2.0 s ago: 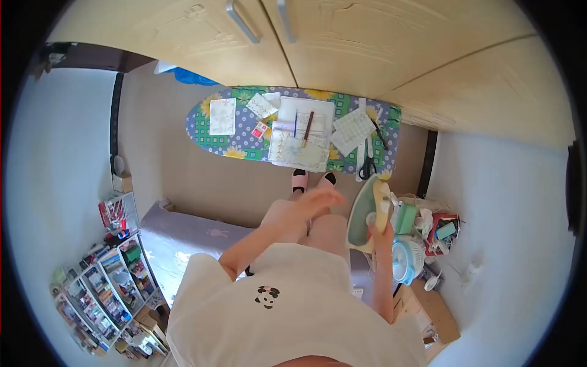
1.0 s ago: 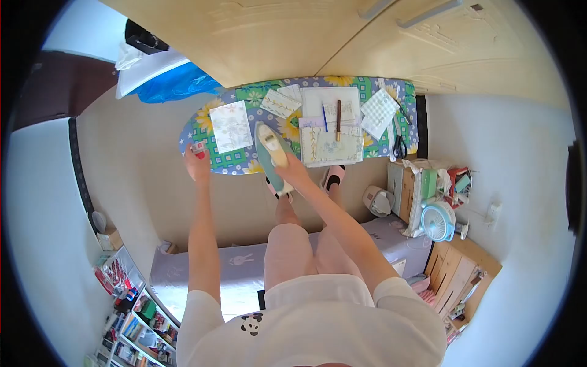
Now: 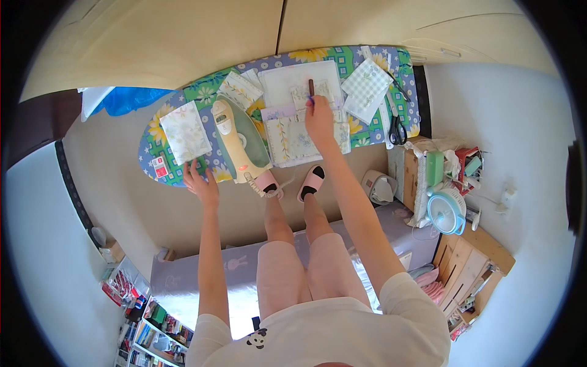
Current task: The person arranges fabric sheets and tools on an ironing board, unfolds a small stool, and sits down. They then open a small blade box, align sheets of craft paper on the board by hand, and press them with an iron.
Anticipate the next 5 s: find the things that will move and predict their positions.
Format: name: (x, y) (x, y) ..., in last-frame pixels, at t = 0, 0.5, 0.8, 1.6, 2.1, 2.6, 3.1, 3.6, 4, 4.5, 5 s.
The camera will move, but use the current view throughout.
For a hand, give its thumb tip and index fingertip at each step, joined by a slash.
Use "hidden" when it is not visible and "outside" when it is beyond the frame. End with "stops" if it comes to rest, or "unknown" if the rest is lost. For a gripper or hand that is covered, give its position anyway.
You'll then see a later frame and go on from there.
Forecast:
blue pen: (294, 99) (295, 95) hidden hidden (186, 125) (193, 130) stops
brown pen: (311, 93) (288, 85) (261, 76) (183, 120) (178, 125) (183, 130) stops
small vine-patterned fabric pieces: (241, 88) (241, 88) (243, 83) (179, 144) (171, 136) (174, 141) stops
small pale floral fabric piece: (303, 95) (303, 95) (303, 95) (303, 95) (303, 95) (303, 95) (313, 92) (351, 90) (376, 120) (333, 135) (334, 137)
stack of floral and lilac fabric pieces: (295, 136) (295, 136) (295, 136) (295, 136) (295, 136) (295, 136) (295, 136) (314, 133) (316, 132) (318, 150) (328, 146)
left hand: (207, 171)/(196, 159) (185, 149)/(168, 147) (190, 144)/(177, 146) (168, 156)/(168, 147) (176, 156)/(163, 142) (187, 169)/(175, 157) (336, 169)/(336, 150) (312, 134)/(307, 114) (306, 115)/(303, 108) (325, 128)/(323, 117) (325, 144)/(318, 134)
right hand: (305, 108)/(309, 95) (287, 97)/(293, 93) (256, 88)/(266, 80) (178, 135)/(186, 128) (188, 140)/(187, 117) (289, 118)/(286, 108) (319, 100)/(324, 88) (357, 98)/(357, 91) (384, 127)/(381, 119) (342, 135)/(341, 130) (390, 124)/(396, 116)

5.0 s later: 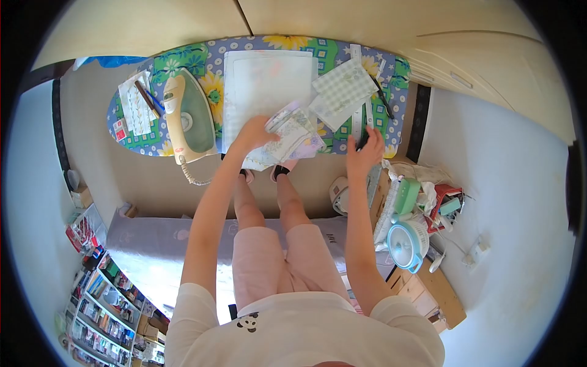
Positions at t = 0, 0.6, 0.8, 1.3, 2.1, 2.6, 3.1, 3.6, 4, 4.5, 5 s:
small pale floral fabric piece: (293, 136) (301, 188) (294, 187) hidden hidden hidden hidden hidden hidden hidden hidden
stack of floral and lilac fabric pieces: (284, 144) (291, 188) (286, 191) (266, 179) (130, 175) (141, 116) (136, 128) hidden hidden hidden hidden
small green gingham fabric pieces: (343, 93) (343, 87) (342, 85) (292, 166) (130, 171) (137, 114) (134, 124) hidden hidden hidden hidden
yellow and teal folding stool: hidden hidden hidden hidden hidden hidden hidden hidden hidden (299, 198) (309, 183)
left hand: (277, 142)/(275, 129) (290, 195)/(290, 184) (289, 195)/(289, 186) (268, 179)/(268, 166) (122, 183)/(117, 163) (118, 119)/(110, 110) (180, 191)/(178, 180) (290, 216)/(290, 214) (285, 242)/(291, 243) (291, 199)/(301, 201) (285, 172)/(291, 168)
right hand: (360, 137)/(369, 130) (331, 107)/(362, 107) (334, 101)/(360, 107) (313, 170)/(324, 140) (145, 193)/(154, 162) (229, 220)/(233, 208) (275, 259)/(292, 263) (277, 261)/(287, 268) (276, 263)/(282, 268) stops

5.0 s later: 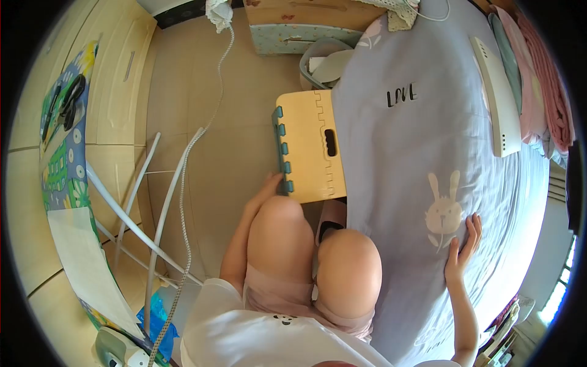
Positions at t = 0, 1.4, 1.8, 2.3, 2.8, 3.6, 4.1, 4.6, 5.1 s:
yellow and teal folding stool: (312, 146) (241, 174) (242, 175) (242, 175) (281, 224) (302, 258) (297, 253) (280, 241) (253, 243)
left hand: (288, 189)/(286, 177) (200, 165)/(187, 160) (199, 165)/(186, 163) (212, 156)/(199, 162) (253, 219)/(240, 215) (277, 262)/(268, 242) (269, 265)/(265, 253) (281, 257)/(275, 250) (255, 264)/(256, 259)
right hand: (456, 237)/(469, 219) (298, 97)/(300, 95) (296, 104)/(298, 103) (278, 105)/(275, 104) (442, 192)/(443, 192) (434, 194)/(433, 197) (436, 199)/(435, 197) (438, 202)/(434, 199) (440, 195)/(438, 194)

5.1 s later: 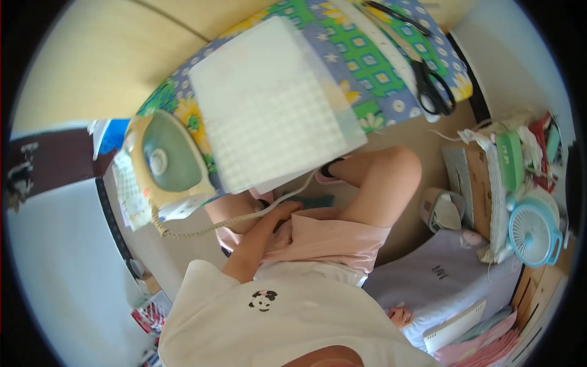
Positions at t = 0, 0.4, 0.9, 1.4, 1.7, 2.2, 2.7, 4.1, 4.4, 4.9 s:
stack of floral and lilac fabric pieces: (130, 193) (130, 193) (130, 193) (133, 187) (114, 198) (140, 177) stops
small green gingham fabric pieces: (127, 183) (127, 183) (127, 183) (123, 178) (105, 187) (139, 159) stops
yellow and teal folding stool: (310, 204) (310, 207) (280, 214) stops
left hand: (299, 216)/(301, 213) (304, 216)/(306, 213) (203, 257)/(213, 255) (110, 186)/(110, 181) (85, 198)/(91, 186) (135, 208)/(124, 194) (134, 218)/(126, 206) (124, 220)/(127, 208) stops
right hand: (393, 312)/(394, 310) (403, 290)/(403, 291) (402, 274)/(402, 275) (404, 218)/(405, 215) (368, 210)/(368, 210) (333, 216)/(332, 218) (177, 246)/(175, 245) (142, 219)/(130, 217) (139, 216)/(136, 215) (133, 215)/(130, 216)

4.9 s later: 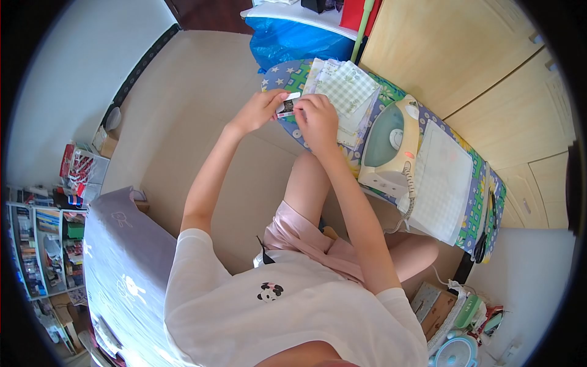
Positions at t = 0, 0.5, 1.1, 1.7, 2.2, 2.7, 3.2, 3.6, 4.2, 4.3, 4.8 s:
cream and green iron: (392, 147) (392, 147) (392, 147) (392, 147) (392, 147) (392, 147) (392, 147) (390, 150) (451, 185) (467, 195) (485, 212)
small red and white box: (287, 106) (292, 106) (286, 90) stops
plain white translucent sheet: (442, 183) (442, 183) (442, 183) (446, 197) (401, 289) (365, 290) (396, 297) stops
large gingham and floral fabric sheet: (439, 183) (439, 183) (439, 183) (439, 183) (439, 183) (442, 186) (453, 222) (206, 153) (240, 124) (260, 126) (301, 138)
thin white interfacing sheet: hidden hidden hidden hidden (449, 185) (452, 189) (466, 232) hidden hidden hidden hidden
left hand: (284, 94)/(290, 96) (289, 102)/(295, 97) (289, 100)/(292, 89) (419, 268)/(436, 260) (425, 225)/(438, 219) (434, 222)/(437, 219) (457, 222)/(468, 218) (148, 180)/(145, 177) (204, 144)/(196, 141) (221, 138)/(214, 133) (286, 129)/(282, 120)
right hand: (298, 110)/(299, 108) (289, 130)/(293, 108) (416, 253)/(415, 248) (453, 246)/(456, 245) (393, 313)/(393, 312) (357, 314)/(356, 315) (439, 276)/(442, 272) (404, 145)/(409, 133) (460, 171)/(467, 151) (477, 185)/(484, 166) (495, 210)/(509, 194)

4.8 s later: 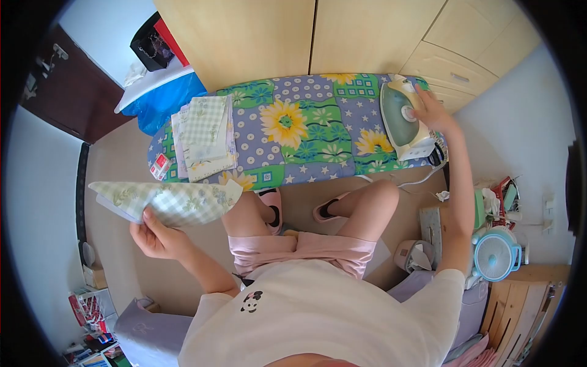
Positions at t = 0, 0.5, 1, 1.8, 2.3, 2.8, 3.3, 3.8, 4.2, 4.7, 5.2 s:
stack of floral and lilac fabric pieces: (204, 142) (202, 142) (193, 136) stops
small green gingham fabric pieces: (206, 128) (206, 127) (195, 123) (201, 122) stops
large gingham and floral fabric sheet: (170, 202) (170, 221) (173, 217) (285, 143) (291, 148) (292, 148) (291, 146) (294, 158) (294, 166) (292, 164) (301, 182)
thin white interfacing sheet: hidden hidden hidden (289, 139) (293, 142) (294, 142) (291, 141) (292, 153) (290, 161) (290, 159) (272, 149)
left hand: (143, 212)/(139, 207) (143, 237)/(138, 232) (150, 227)/(146, 223) (313, 192)/(322, 181) (311, 192)/(319, 184) (316, 195)/(319, 187) (313, 195)/(314, 188) (310, 208)/(310, 203) (301, 208)/(304, 202) (305, 215)/(302, 213) (252, 182)/(255, 175)
right hand: (415, 109)/(419, 83) (214, 160)/(231, 127) (207, 159)/(217, 135) (419, 104)/(428, 101) (411, 111)/(411, 97) (412, 112)/(411, 100) (417, 106)/(426, 96) (326, 193)/(324, 182) (329, 200)/(329, 191) (313, 213)/(316, 195) (328, 206)/(328, 196)

